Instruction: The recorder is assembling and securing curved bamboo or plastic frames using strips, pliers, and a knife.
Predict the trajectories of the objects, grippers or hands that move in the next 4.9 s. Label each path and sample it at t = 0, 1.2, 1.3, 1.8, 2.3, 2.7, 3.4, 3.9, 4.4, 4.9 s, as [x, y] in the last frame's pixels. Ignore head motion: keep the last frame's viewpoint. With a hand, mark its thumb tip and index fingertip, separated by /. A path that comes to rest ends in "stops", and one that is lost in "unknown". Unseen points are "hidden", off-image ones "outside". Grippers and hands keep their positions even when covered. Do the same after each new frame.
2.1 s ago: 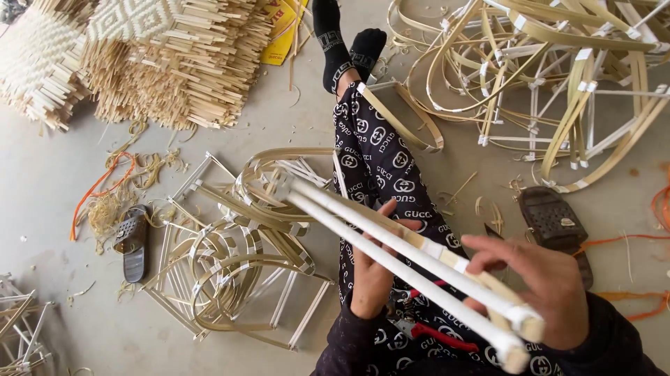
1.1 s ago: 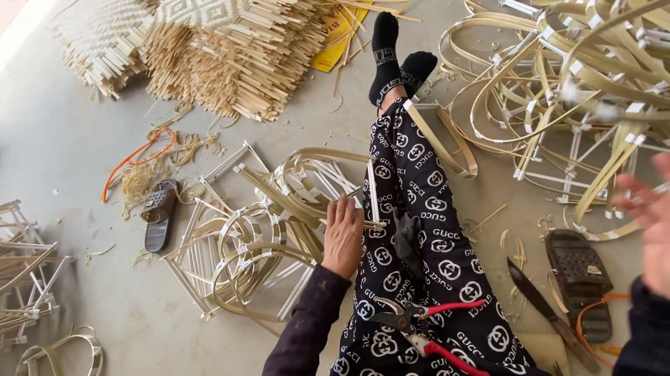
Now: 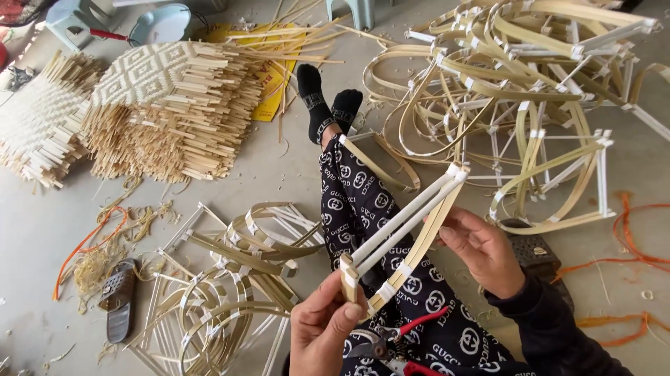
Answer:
curved bamboo frame with white crossbars: [403, 238] [328, 346] [323, 353] [363, 370] [368, 368] [370, 372] [336, 319] [363, 369] [348, 362] [366, 368]
red-handled pruning shears: [396, 347] [429, 315] [410, 341] [467, 277] [408, 317] [405, 326] [412, 280] [406, 304] [410, 302] [385, 336]
right hand: [447, 235]/[432, 213] [405, 339]/[393, 309] [433, 350]/[402, 303] [461, 293]/[450, 271] [443, 339]/[410, 288] [429, 344]/[404, 299] [411, 309]/[404, 286] [429, 324]/[411, 286] [433, 334]/[416, 283] [386, 309]/[391, 277]

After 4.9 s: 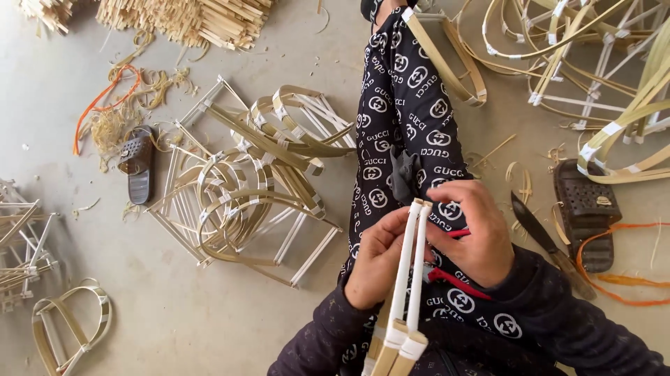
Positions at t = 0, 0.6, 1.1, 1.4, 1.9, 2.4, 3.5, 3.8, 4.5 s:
curved bamboo frame with white crossbars: [403, 292] [414, 273] [475, 180] [484, 200] [488, 177] [183, 295] hidden hidden hidden
curved bamboo frame with white crossbars: hidden hidden hidden hidden hidden hidden [288, 101] [394, 120] [468, 136]
left hand: [413, 229]/[425, 209] [387, 200]/[397, 176] [412, 262]/[415, 206] [401, 246]/[410, 202] [391, 272]/[393, 240] [171, 309]/[162, 295] [283, 165]/[288, 158] [316, 231]/[316, 218] [365, 247]/[371, 231]
right hand: [421, 225]/[438, 191] [446, 208]/[447, 172] [488, 184]/[478, 162] [490, 185]/[478, 162] [506, 170]/[500, 155] [449, 164]/[442, 138] [432, 238]/[422, 211] [439, 206]/[430, 173] [505, 186]/[502, 154]

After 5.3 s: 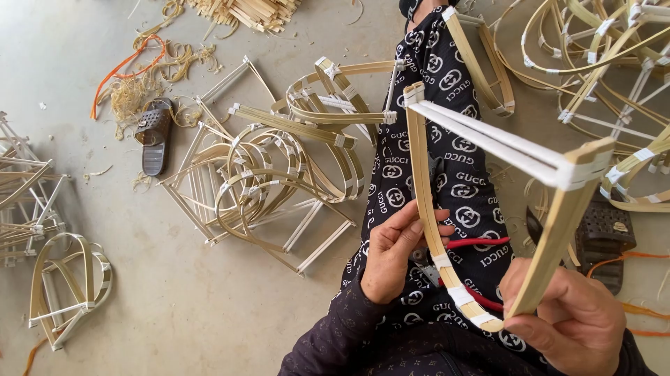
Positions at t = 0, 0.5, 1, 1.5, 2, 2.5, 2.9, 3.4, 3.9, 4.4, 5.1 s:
curved bamboo frame with white crossbars: [492, 209] [531, 189] [444, 204] [337, 262] [364, 263] [377, 269] [379, 284] [368, 294] [363, 283] [358, 284] [422, 325]
dark-bladed knife: hidden hidden [583, 249] [567, 238] [559, 232] [516, 305] [510, 311] [499, 309] [480, 276] [527, 285] [520, 328]
left hand: [418, 220]/[430, 194] [431, 284]/[428, 245] [398, 210]/[443, 196] [393, 236]/[402, 215] [418, 248]/[440, 247] [437, 276]/[455, 280] [436, 301]/[448, 314] [425, 299]/[439, 310] [421, 276]/[436, 282] [421, 279]/[439, 285] [414, 274]/[428, 266]
right hand: [513, 324]/[517, 307] [531, 218]/[513, 203] [459, 236]/[437, 227] [518, 226]/[508, 221] [554, 247]/[562, 243] [500, 301]/[482, 248] [489, 313]/[456, 290] [483, 313]/[451, 280] [466, 298]/[464, 253] [507, 272]/[525, 233] [457, 283]/[442, 248]

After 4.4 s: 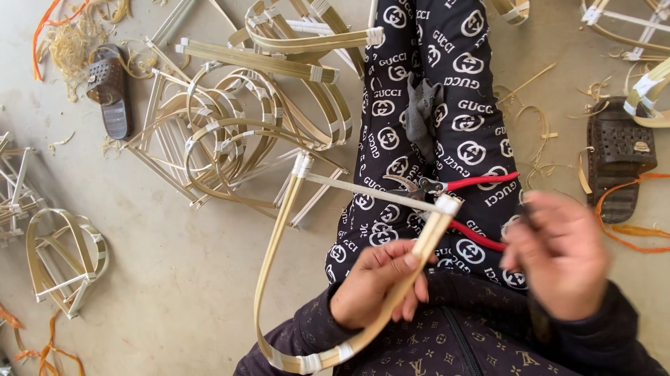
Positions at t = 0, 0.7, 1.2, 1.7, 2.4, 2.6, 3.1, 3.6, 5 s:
curved bamboo frame with white crossbars: [345, 266] [419, 300] [420, 294] [407, 296] [385, 310] [407, 310] [404, 311] [395, 314] [402, 218]
dark-bladed knife: [534, 266] [524, 324] [550, 329] [559, 324] [489, 299] [433, 274] [438, 273] [484, 303] [572, 186]
left hand: [414, 255]/[435, 259] [406, 249]/[424, 236] [393, 254]/[413, 244] [386, 257]/[403, 246] [376, 277]/[394, 281] [386, 275]/[404, 274] [383, 280]/[400, 279] [377, 287]/[393, 287] [424, 202]/[446, 202]
right hand: [513, 237]/[535, 190] [455, 253]/[439, 212] [453, 244]/[435, 213] [446, 250]/[422, 232] [438, 263]/[417, 250] [413, 278]/[406, 268] [419, 278]/[406, 261] [431, 274]/[413, 264] [535, 159]/[561, 120]

